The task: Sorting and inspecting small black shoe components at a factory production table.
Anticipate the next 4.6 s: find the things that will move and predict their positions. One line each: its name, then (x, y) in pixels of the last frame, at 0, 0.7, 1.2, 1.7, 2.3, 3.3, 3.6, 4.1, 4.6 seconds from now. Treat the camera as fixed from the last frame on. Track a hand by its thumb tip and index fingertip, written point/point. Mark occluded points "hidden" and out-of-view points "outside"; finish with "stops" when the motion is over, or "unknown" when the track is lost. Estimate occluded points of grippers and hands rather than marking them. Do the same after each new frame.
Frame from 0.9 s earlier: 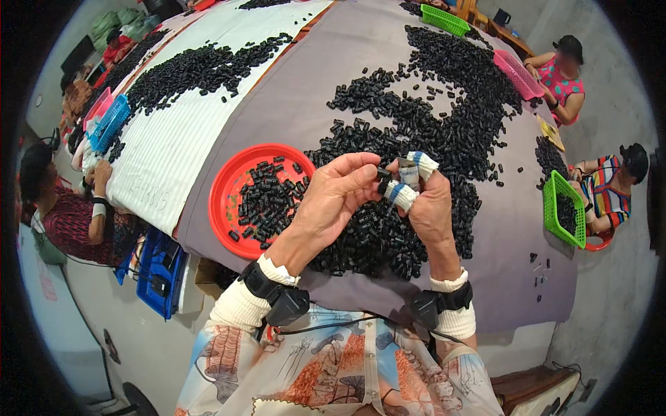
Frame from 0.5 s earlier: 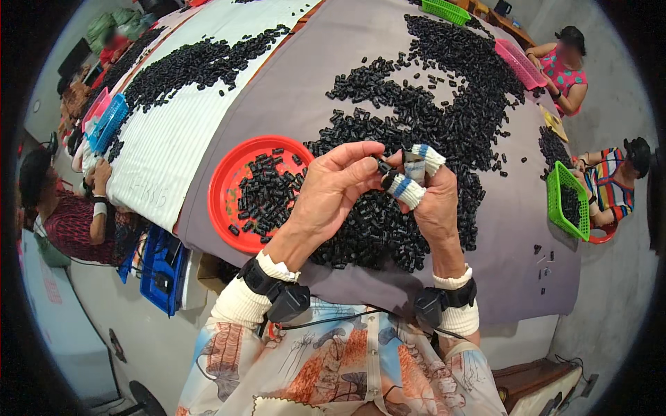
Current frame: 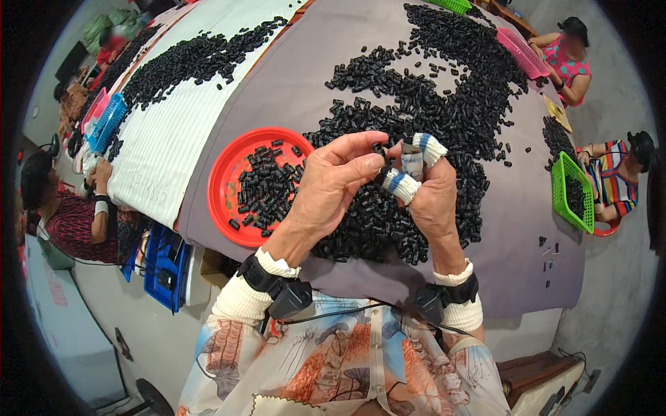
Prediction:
small black cylindrical shoe component: (379, 152) (379, 157) (375, 156) (376, 162) (376, 166) stops
small metal trimming knife: (412, 160) (401, 156) (394, 148) (387, 152) (386, 154) stops
right hand: (382, 176)/(393, 148) (372, 173)/(392, 153) (369, 179)/(385, 167) (370, 182)/(385, 172) (371, 182)/(378, 172) (370, 183)/(389, 179) (368, 183)/(384, 178) stops

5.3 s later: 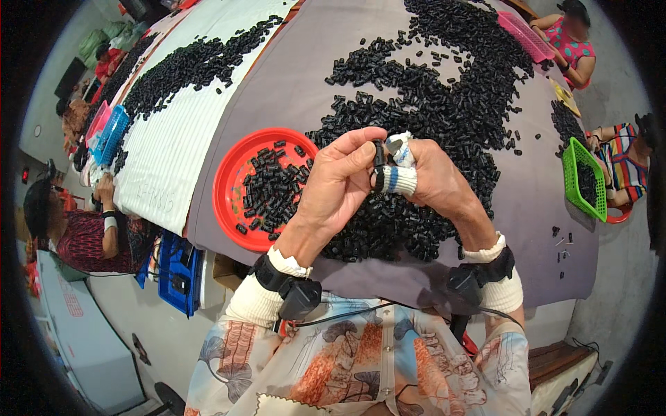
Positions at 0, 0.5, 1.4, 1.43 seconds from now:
small black cylindrical shoe component: (379, 154) (378, 165) (304, 162) (307, 163)
small metal trimming knife: (395, 147) (389, 147) (370, 151) (368, 152)
left hand: (366, 144)/(381, 133) (370, 152)/(377, 141) (292, 150)/(307, 142) (295, 150)/(310, 142)
right hand: (374, 181)/(386, 179) (365, 182)/(379, 178) (358, 175)/(374, 180) (356, 177)/(372, 181)

